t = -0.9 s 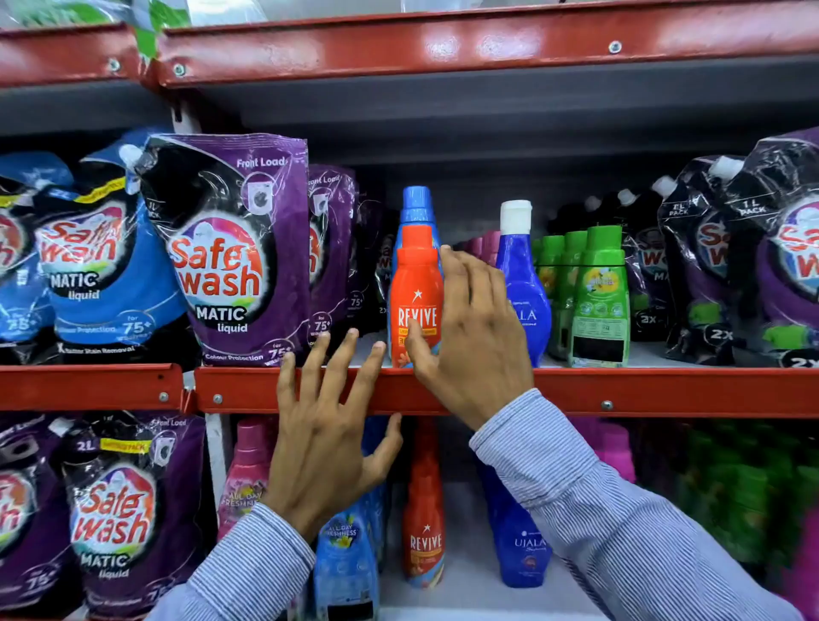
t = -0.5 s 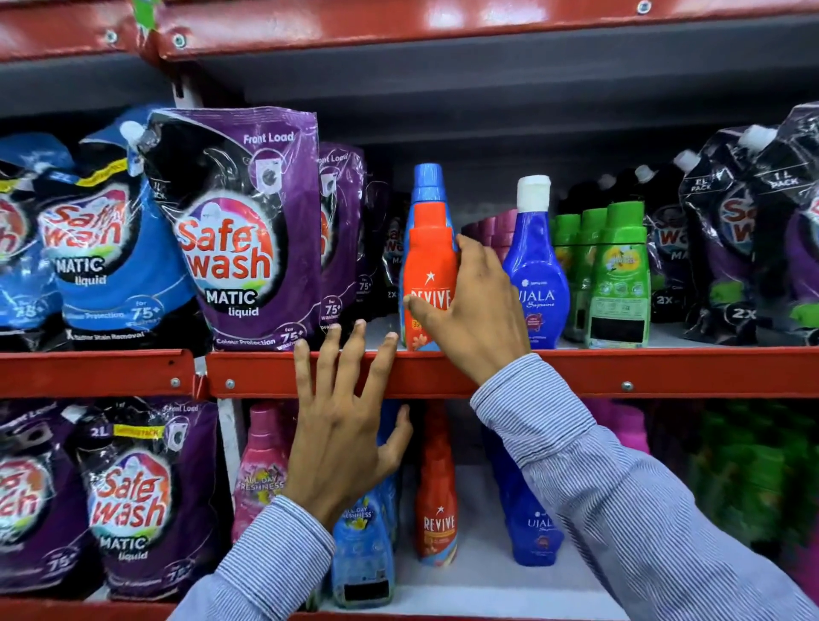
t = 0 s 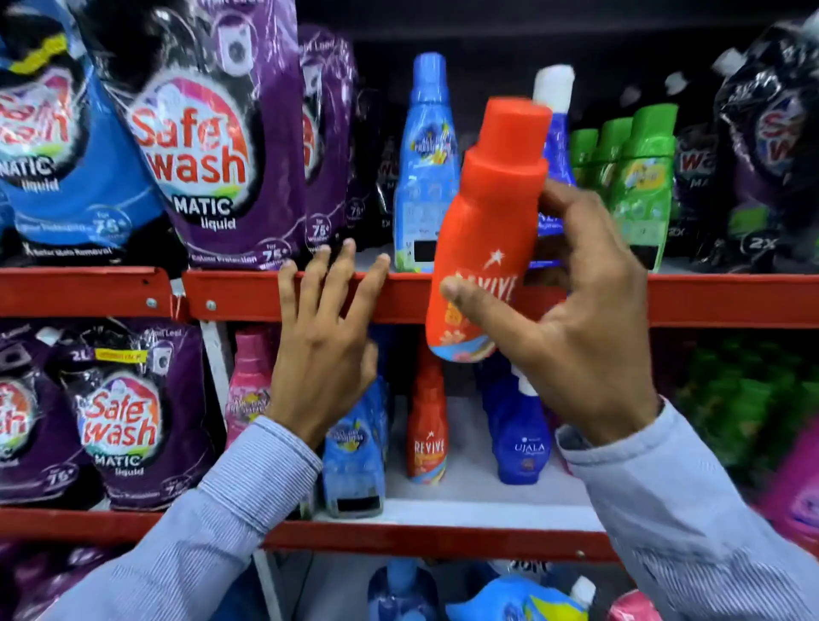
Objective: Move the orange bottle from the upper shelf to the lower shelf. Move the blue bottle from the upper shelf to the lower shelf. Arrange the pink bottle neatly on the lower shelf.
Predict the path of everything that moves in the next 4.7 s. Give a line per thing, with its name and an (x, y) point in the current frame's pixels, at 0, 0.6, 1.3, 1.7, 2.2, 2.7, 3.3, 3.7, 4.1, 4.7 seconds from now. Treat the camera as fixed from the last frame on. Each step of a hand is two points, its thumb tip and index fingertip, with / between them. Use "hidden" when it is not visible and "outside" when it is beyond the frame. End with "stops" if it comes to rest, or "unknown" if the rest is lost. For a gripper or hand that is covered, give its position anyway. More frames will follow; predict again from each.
orange Revive bottle: (488, 230) (428, 463) stops
dark blue Ujala bottle with white cap: (553, 173) (553, 173) (553, 173) (553, 173) (540, 175) (662, 183) (545, 446) (533, 454) stops
pink Vanish bottle: (796, 487) (796, 487) (796, 487) (796, 487) (796, 487) (796, 487) (796, 487) (796, 487) (796, 487) outside
left hand: (355, 339)/(372, 254) (336, 330)/(371, 252) (367, 339)/(372, 254) (445, 338)/(439, 245) (457, 340)/(461, 252) (458, 343)/(462, 256) (459, 338)/(460, 256) (459, 340)/(458, 259) (539, 414)/(534, 332) (633, 594)/(633, 510)
right hand: (452, 270)/(519, 188) (411, 486)/(440, 429) (446, 428)/(477, 371) (524, 263)/(577, 189) (492, 226)/(576, 122) (585, 239)/(752, 146) (509, 479)/(564, 422) (500, 488)/(548, 438) (560, 505)/(594, 450) (761, 496)/outside

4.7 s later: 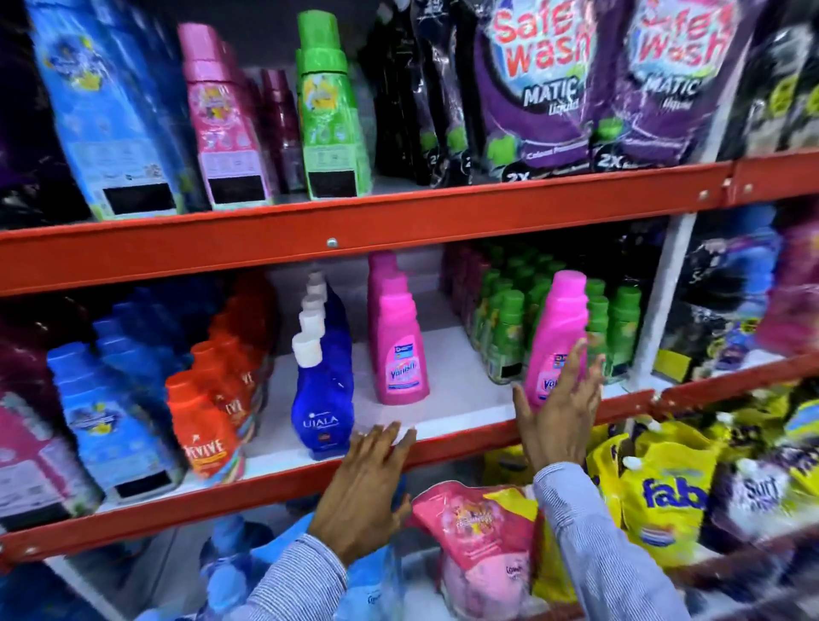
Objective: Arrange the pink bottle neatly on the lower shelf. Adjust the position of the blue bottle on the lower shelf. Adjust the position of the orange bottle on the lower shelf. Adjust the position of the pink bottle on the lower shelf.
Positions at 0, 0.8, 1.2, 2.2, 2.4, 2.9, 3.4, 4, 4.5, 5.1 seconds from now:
pink Vanish bottle: (557, 341) (423, 354) (416, 360) (419, 364) (419, 364) (419, 364) (419, 364) (419, 364) (419, 364) (412, 367)
left hand: (411, 493)/(414, 422) (377, 497)/(378, 428) (362, 491)/(370, 434) (308, 442)/(301, 411) (306, 445)/(296, 411) (191, 477)/(174, 447) (207, 466)/(194, 435) (196, 462)/(190, 438) (398, 434)/(390, 400) (404, 420)/(387, 394)
right hand: (515, 386)/(582, 341) (394, 412)/(450, 350) (386, 414)/(450, 357) (355, 428)/(352, 402) (354, 428)/(361, 399) (233, 466)/(235, 427) (231, 462)/(229, 428) (281, 456)/(268, 437) (465, 420)/(465, 392) (446, 422)/(441, 404)

